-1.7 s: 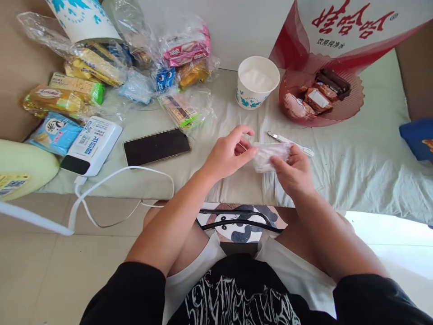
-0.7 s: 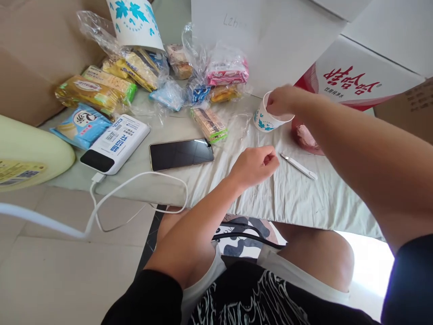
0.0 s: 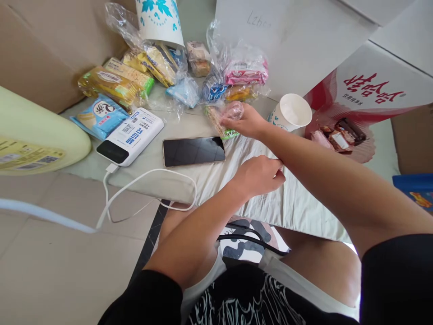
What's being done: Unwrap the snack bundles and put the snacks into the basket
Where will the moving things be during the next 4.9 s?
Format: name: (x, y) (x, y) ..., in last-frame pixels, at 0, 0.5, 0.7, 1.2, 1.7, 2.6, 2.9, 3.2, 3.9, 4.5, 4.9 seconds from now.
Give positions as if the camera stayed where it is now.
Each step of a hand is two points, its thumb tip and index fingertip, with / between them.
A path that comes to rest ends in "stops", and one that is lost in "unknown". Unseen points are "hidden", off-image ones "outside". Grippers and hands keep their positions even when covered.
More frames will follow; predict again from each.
green-edged cracker packs: (221, 121) (219, 118) (228, 124) (311, 164) (298, 179) (273, 150) (272, 142) (277, 148) (281, 152) (281, 171) (292, 171)
clear plastic wrap sheet: hidden hidden hidden hidden hidden hidden hidden hidden hidden (297, 182) (274, 162)
white utility knife: (311, 172) (311, 172) (311, 172) (311, 172) (311, 172) (303, 166) (316, 165) (301, 169) (306, 164) (311, 171) (311, 171)
left hand: (277, 175)/(276, 179) (275, 178)/(273, 181) (278, 184)/(276, 189) (289, 187)/(285, 169) (307, 189)/(294, 170) (274, 148)/(267, 146) (275, 148)/(260, 120) (285, 157)/(270, 144) (285, 154)/(272, 133) (272, 152)/(267, 139) (277, 166)/(273, 154)
right hand: (215, 123)/(220, 120) (215, 127)/(225, 97) (222, 131)/(231, 98) (301, 167)/(337, 135) (331, 170)/(321, 150) (306, 174)/(308, 162) (313, 170)/(309, 164) (304, 179)/(291, 177) (309, 170)/(304, 165) (308, 178)/(302, 168) (322, 178)/(329, 163)

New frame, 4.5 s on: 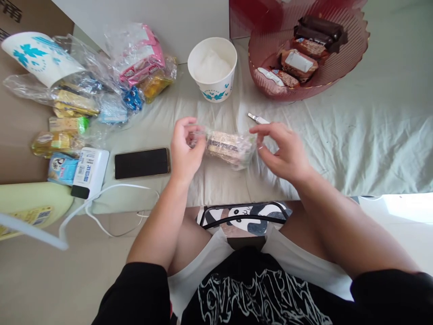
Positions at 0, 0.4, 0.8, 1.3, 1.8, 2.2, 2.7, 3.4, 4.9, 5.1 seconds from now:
green-edged cracker packs: (228, 148) (241, 142) (241, 144) (242, 156) (237, 161) (242, 157) (234, 161) (288, 108) (275, 27) (275, 27)
clear plastic wrap sheet: (249, 153) (209, 145) (210, 148) (210, 157) (211, 166) (227, 138) (219, 171) (231, 158) (231, 163) (229, 165)
left hand: (206, 133)/(195, 122) (218, 146)/(211, 133) (209, 142)/(211, 142) (216, 152)/(210, 140) (209, 140)/(210, 147) (209, 131)/(211, 137) (209, 128)/(208, 138) (207, 128)/(209, 138) (209, 120)/(204, 134) (205, 117)/(199, 133)
right hand: (259, 144)/(248, 135) (274, 137)/(277, 114) (273, 141)/(269, 129) (299, 128)/(290, 122) (244, 163)/(241, 166) (247, 180)/(235, 178) (241, 166)/(233, 147) (295, 111)/(275, 92) (266, 140)/(259, 142) (265, 145)/(262, 139)

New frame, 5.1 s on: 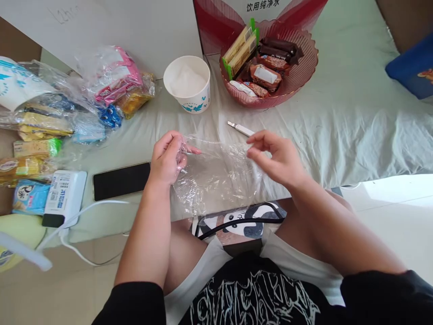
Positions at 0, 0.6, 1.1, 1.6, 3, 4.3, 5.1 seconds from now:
clear plastic wrap sheet: (213, 174) (215, 182) (206, 163) (220, 165) (223, 164) (206, 171) (215, 166)
left hand: (184, 131)/(181, 146) (190, 149)/(187, 144) (162, 136)/(151, 125) (154, 141)/(146, 135) (157, 143)/(163, 145) (125, 141)/(158, 120) (208, 156)/(202, 149)
right hand: (243, 153)/(242, 147) (245, 146)/(239, 147) (239, 182)/(240, 131) (242, 164)/(246, 141) (270, 130)/(272, 133) (222, 186)/(226, 181) (229, 171)/(227, 172)

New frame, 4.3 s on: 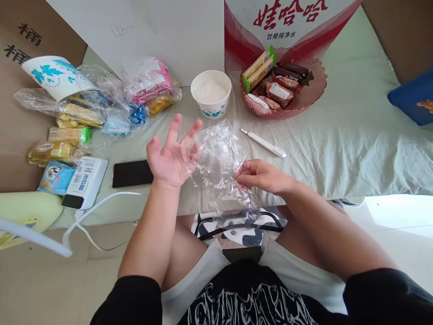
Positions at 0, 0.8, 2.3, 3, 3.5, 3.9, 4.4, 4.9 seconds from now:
clear plastic wrap sheet: (222, 167) (228, 165) (239, 158) (237, 169) (235, 170) (237, 168) (236, 172) (234, 165)
left hand: (163, 132)/(186, 119) (225, 154)/(218, 148) (227, 152)/(205, 125) (221, 150)/(215, 135) (217, 147)/(214, 133) (223, 159)/(218, 142) (220, 156)/(219, 156) (211, 142)/(213, 141)
right hand: (234, 183)/(237, 180) (240, 171)/(238, 172) (257, 147)/(263, 128) (254, 157)/(250, 154) (256, 155)/(254, 154) (256, 152)/(255, 141) (260, 154)/(263, 155) (242, 161)/(250, 167)

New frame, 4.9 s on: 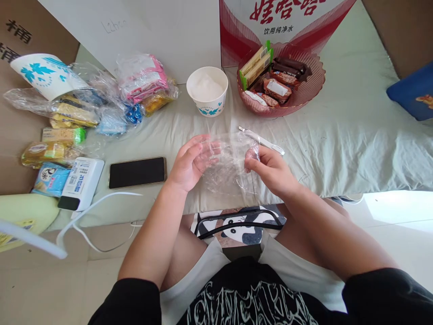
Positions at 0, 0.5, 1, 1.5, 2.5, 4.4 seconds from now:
clear plastic wrap sheet: (232, 164) (236, 155) (225, 151) (228, 159) (231, 154) hidden
left hand: (207, 141)/(210, 140) (223, 156)/(218, 150) (211, 163)/(213, 162) (212, 159)/(210, 161) (235, 162)/(238, 157) (204, 154)/(208, 155)
right hand: (240, 160)/(247, 166) (248, 155)/(250, 156) (239, 168)/(238, 168) (243, 160)/(242, 145) (239, 156)/(238, 158) (178, 81)/(178, 71)

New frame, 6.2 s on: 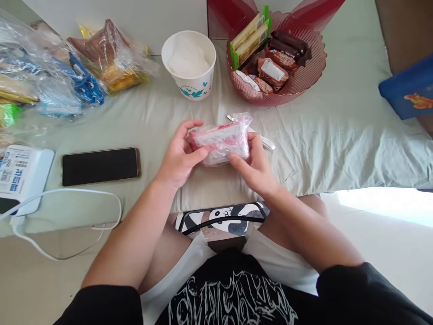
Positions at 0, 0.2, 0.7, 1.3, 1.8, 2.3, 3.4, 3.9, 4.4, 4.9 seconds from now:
white utility knife: (260, 138) (249, 131) (236, 127) (236, 149) (257, 134) (263, 138) stops
pink snack packs: (219, 144) (189, 132) (197, 136) (191, 136) (198, 141) (218, 155) (214, 161) (243, 146) (306, 60) (320, 67)
clear plastic wrap sheet: hidden hidden hidden hidden hidden (180, 154) (202, 190) (209, 176) (217, 162) (211, 163)
left hand: (209, 143)/(197, 122) (187, 132)/(162, 111) (197, 147)/(178, 119) (189, 144)/(166, 113) (185, 138)/(178, 134) (169, 136)/(167, 139) (190, 141)/(186, 149) (189, 138)/(181, 146) (188, 137)/(182, 146) (189, 139)/(181, 149)
right hand: (230, 152)/(238, 140) (246, 143)/(246, 134) (243, 139)/(237, 141) (249, 155)/(244, 163) (257, 145)/(255, 134) (257, 149)/(250, 151) (229, 173)/(221, 156) (235, 157)/(232, 148) (305, 71)/(303, 48) (325, 21)/(299, 67)

